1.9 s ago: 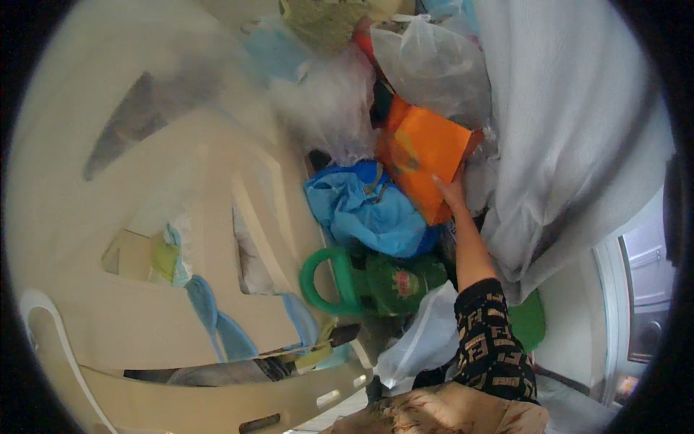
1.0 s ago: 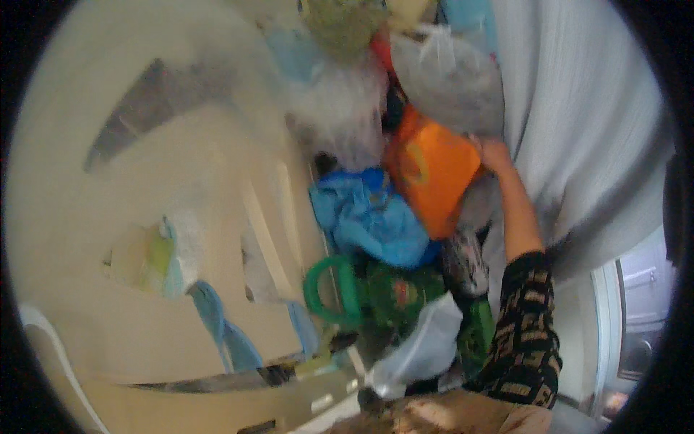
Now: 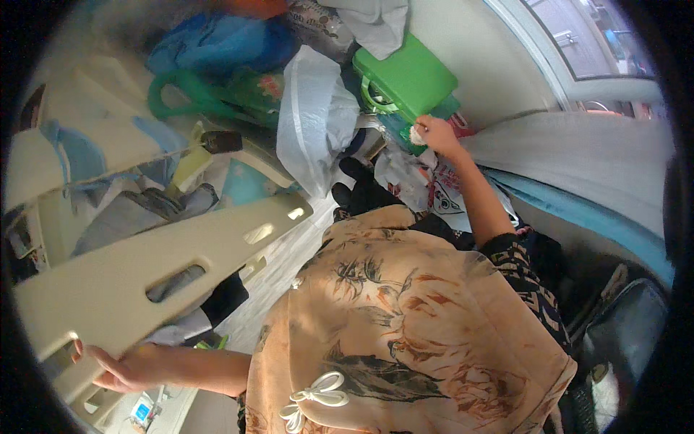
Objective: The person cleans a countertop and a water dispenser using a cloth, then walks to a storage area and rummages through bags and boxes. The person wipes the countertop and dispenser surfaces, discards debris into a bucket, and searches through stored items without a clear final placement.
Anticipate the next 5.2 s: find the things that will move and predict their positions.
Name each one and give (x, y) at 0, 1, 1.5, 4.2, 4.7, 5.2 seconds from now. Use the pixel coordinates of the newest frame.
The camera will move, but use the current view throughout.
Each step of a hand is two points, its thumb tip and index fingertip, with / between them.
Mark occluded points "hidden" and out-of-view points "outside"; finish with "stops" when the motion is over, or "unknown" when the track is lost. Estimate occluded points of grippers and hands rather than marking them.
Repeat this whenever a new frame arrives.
left hand: (86, 340)/(77, 347) (71, 312)/(68, 314) (84, 305)/(74, 313) (125, 349)/(127, 359) (100, 338)/(103, 325) (81, 315)/(77, 304)
right hand: (416, 128)/(417, 125) (434, 157)/(436, 152) (415, 123)/(414, 114) unknown

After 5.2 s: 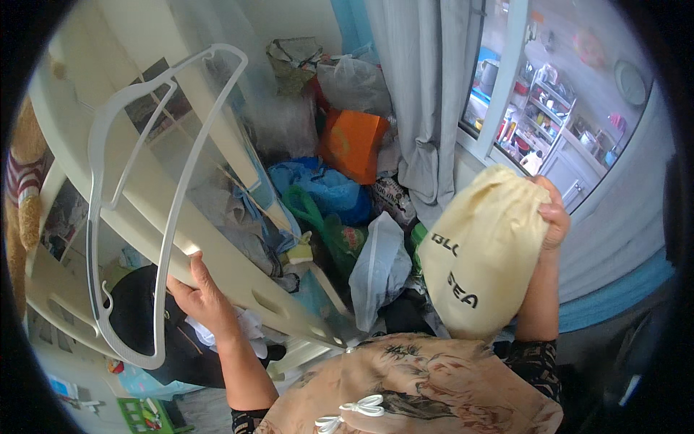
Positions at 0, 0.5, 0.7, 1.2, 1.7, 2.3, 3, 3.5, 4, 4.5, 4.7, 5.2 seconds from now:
cream drawstring bag with black lettering: (480, 255) (471, 293) (445, 300) (455, 331) (511, 247) (486, 230) (476, 224) (477, 240) (471, 242) (474, 246) (477, 245) (494, 235)
small orange box: hidden hidden hidden hidden hidden hidden hidden hidden hidden hidden (468, 261) (497, 234)
left hand: (193, 260)/(186, 254) (195, 273)/(173, 263) (292, 320)/(276, 312) (444, 331)/(455, 315) (460, 210)/(468, 206) (464, 230)/(470, 227) (454, 219)/(459, 208) (460, 251)/(473, 223) (464, 248)/(474, 222) (461, 246)/(473, 225) (463, 240)/(472, 219) (484, 238)/(494, 208)
right hand: (543, 208)/(534, 199) (531, 295)/(534, 282) (489, 319)/(492, 308) (478, 320)/(477, 315) (563, 255)/(564, 252) (473, 242)/(469, 234) (461, 246)/(466, 245) (470, 259)/(468, 258) (466, 252)/(468, 260) (464, 248)/(465, 254) (466, 249)/(466, 253) (506, 228)/(499, 228)

